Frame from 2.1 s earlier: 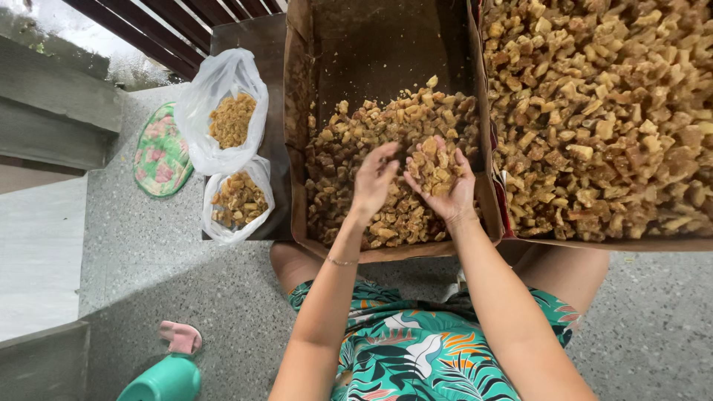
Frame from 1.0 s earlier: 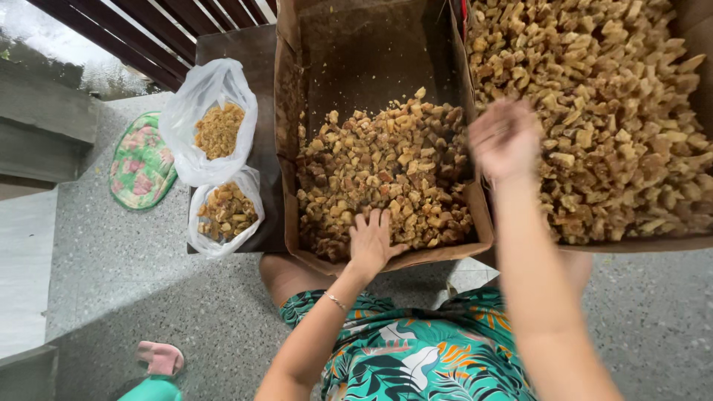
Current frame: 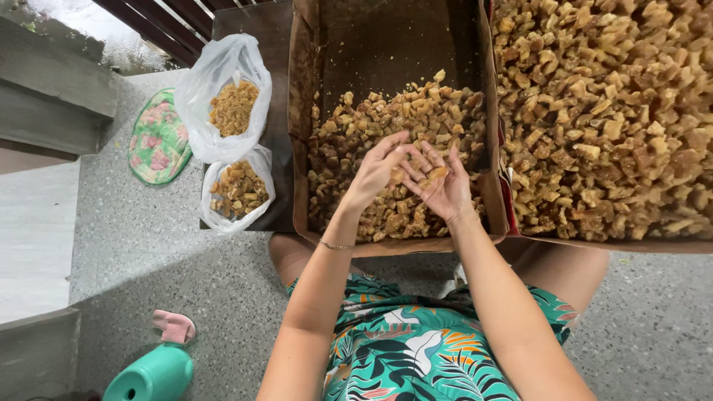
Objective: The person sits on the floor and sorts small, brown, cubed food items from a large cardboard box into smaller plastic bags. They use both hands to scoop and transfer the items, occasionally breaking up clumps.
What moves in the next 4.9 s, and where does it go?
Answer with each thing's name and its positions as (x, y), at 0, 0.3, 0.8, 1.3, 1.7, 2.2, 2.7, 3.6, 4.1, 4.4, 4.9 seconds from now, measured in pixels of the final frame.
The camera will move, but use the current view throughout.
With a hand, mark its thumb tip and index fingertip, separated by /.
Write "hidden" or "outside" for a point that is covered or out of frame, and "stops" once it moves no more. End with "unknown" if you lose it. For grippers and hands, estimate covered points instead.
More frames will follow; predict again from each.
left hand: (399, 149)/(406, 133) (409, 131)/(421, 135) (402, 142)/(415, 135) (421, 144)/(431, 137) (423, 138)/(434, 137) (420, 148)/(426, 132) (357, 154)/(354, 129) (372, 182)/(372, 168) (402, 154)/(423, 161) (426, 166)/(431, 147) (410, 152)/(417, 132)
right hand: (456, 146)/(419, 143) (455, 147)/(417, 146) (449, 149)/(416, 144) (457, 149)/(430, 148) (454, 150)/(425, 148) (454, 148)/(423, 143) (466, 145)/(447, 145) (460, 149)/(439, 139) (460, 151)/(431, 140) stops

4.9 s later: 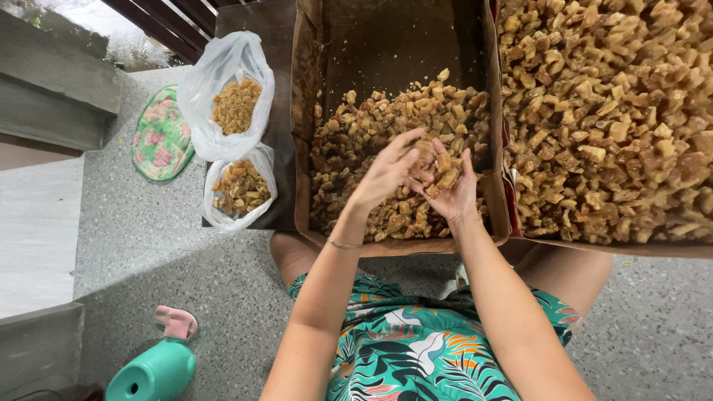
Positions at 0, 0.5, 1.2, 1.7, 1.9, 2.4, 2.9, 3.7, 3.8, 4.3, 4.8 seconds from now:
left hand: (415, 151)/(422, 130) (386, 162)/(382, 148) (419, 209)/(411, 182) (513, 169)/(518, 138) (565, 169)/(577, 115) (577, 104)/(562, 57) (559, 84)/(559, 37) (547, 215)/(567, 185) (542, 219)/(574, 198) (466, 127)/(464, 130) (449, 202)/(450, 166)
right hand: (471, 150)/(433, 140) (480, 145)/(449, 141) (710, 66)/outside (582, 126)/(616, 97) (572, 114)/(601, 86) (567, 74)/(604, 45) (625, 20)/outside (628, 163)/(644, 139) (669, 153)/(678, 146) outside (509, 133)/(493, 128)

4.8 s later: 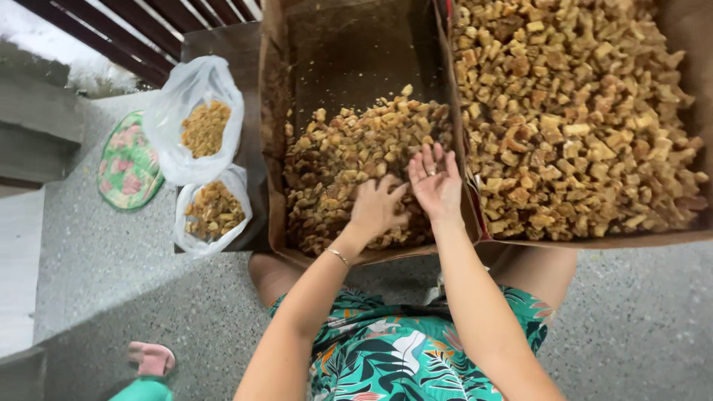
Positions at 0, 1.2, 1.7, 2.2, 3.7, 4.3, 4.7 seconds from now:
left hand: (406, 219)/(404, 184) (387, 162)/(394, 135) (377, 182)/(372, 163) (375, 167)/(378, 148) (378, 171)/(384, 148) (387, 164)/(398, 151) (366, 169)/(373, 150)
right hand: (453, 151)/(439, 147) (436, 160)/(397, 153) (442, 160)/(402, 151) (449, 162)/(411, 153) (433, 158)/(405, 151) stops

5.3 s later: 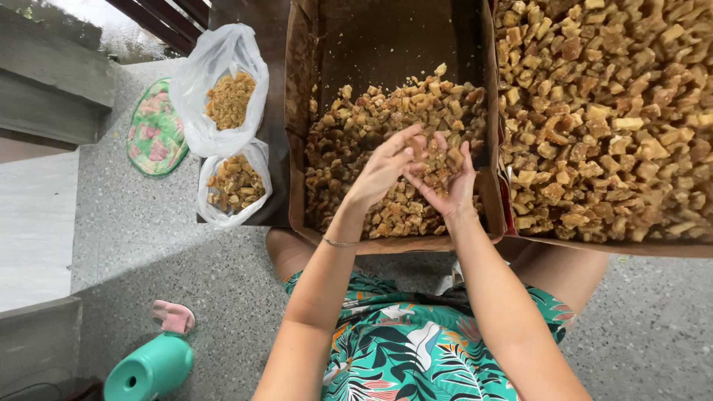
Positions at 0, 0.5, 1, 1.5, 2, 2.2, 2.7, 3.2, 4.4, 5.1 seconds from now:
handful of brown food cubes: (440, 166) (441, 166) (445, 165) (445, 166) (442, 166) (446, 169) (445, 164) (560, 121) hidden hidden
left hand: (412, 147)/(421, 125) (409, 145)/(418, 140) (386, 195)/(380, 171) (381, 174)/(383, 161) (420, 148)/(432, 124) (439, 157)/(455, 126) (428, 140)/(435, 126) (334, 160)/(323, 145) (477, 137)/(475, 107) (414, 176)/(410, 148)
right hand: (469, 143)/(437, 134) (475, 142)/(440, 134) (478, 143)/(449, 136) (475, 145)/(447, 132) (475, 145)/(442, 135) (474, 143)/(435, 136) (473, 144)/(437, 136) (611, 101)/(568, 93) (473, 159)/(472, 153) (462, 151)/(446, 147)

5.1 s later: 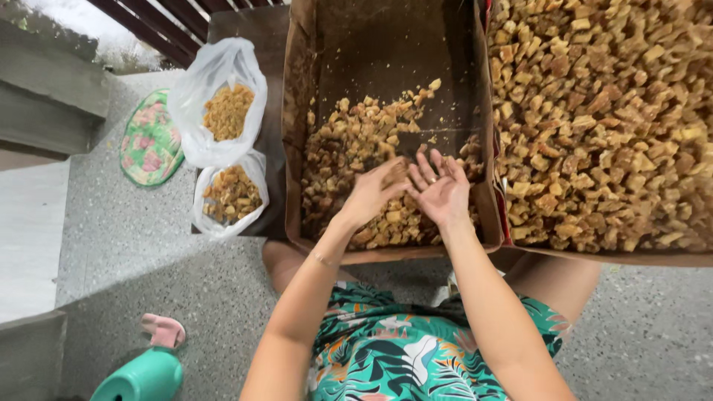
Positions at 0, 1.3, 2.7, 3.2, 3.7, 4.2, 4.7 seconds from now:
left hand: (404, 186)/(400, 158) (405, 140)/(413, 129) (422, 149)/(427, 141) (403, 156)/(406, 122) (389, 158)/(392, 136) (455, 219)/(444, 158) (423, 197)/(430, 165)
right hand: (451, 161)/(435, 157) (453, 157)/(422, 151) (453, 158)/(432, 145) (455, 158)/(432, 145) (456, 153)/(440, 151) (623, 95)/(647, 86) (492, 136)/(491, 127)

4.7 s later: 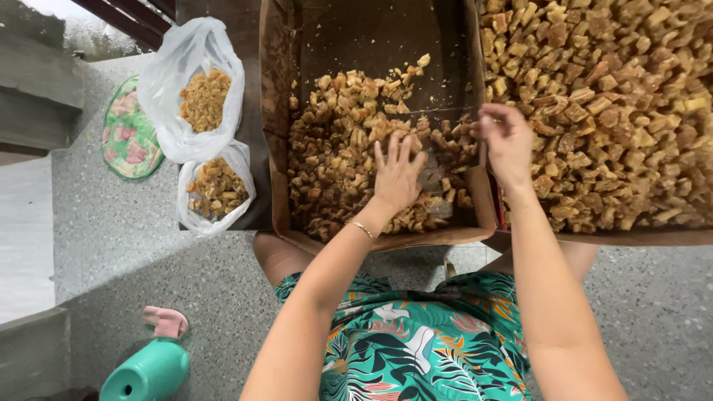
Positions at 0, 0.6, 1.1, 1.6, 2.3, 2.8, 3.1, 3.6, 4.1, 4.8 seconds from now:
handful of brown food cubes: hidden hidden hidden hidden hidden (412, 153) (412, 164) (417, 162) (429, 160) (427, 163)
left hand: (416, 184)/(422, 151) (439, 165)/(425, 135) (457, 156)/(471, 128) (405, 162)/(404, 137) (350, 145)/(356, 137) (356, 148)/(364, 130) (385, 154)/(393, 133) (396, 150)/(398, 113) (373, 179)/(376, 166) (410, 161)/(419, 158)
right hand: (485, 118)/(484, 108) (488, 127)/(485, 120) (491, 123)/(488, 118) (445, 186)/(441, 174) (453, 144)/(452, 137) (421, 142)/(413, 134) (423, 157)/(411, 138) (436, 144)/(410, 138) (457, 140)/(429, 134) (453, 142)/(416, 133)

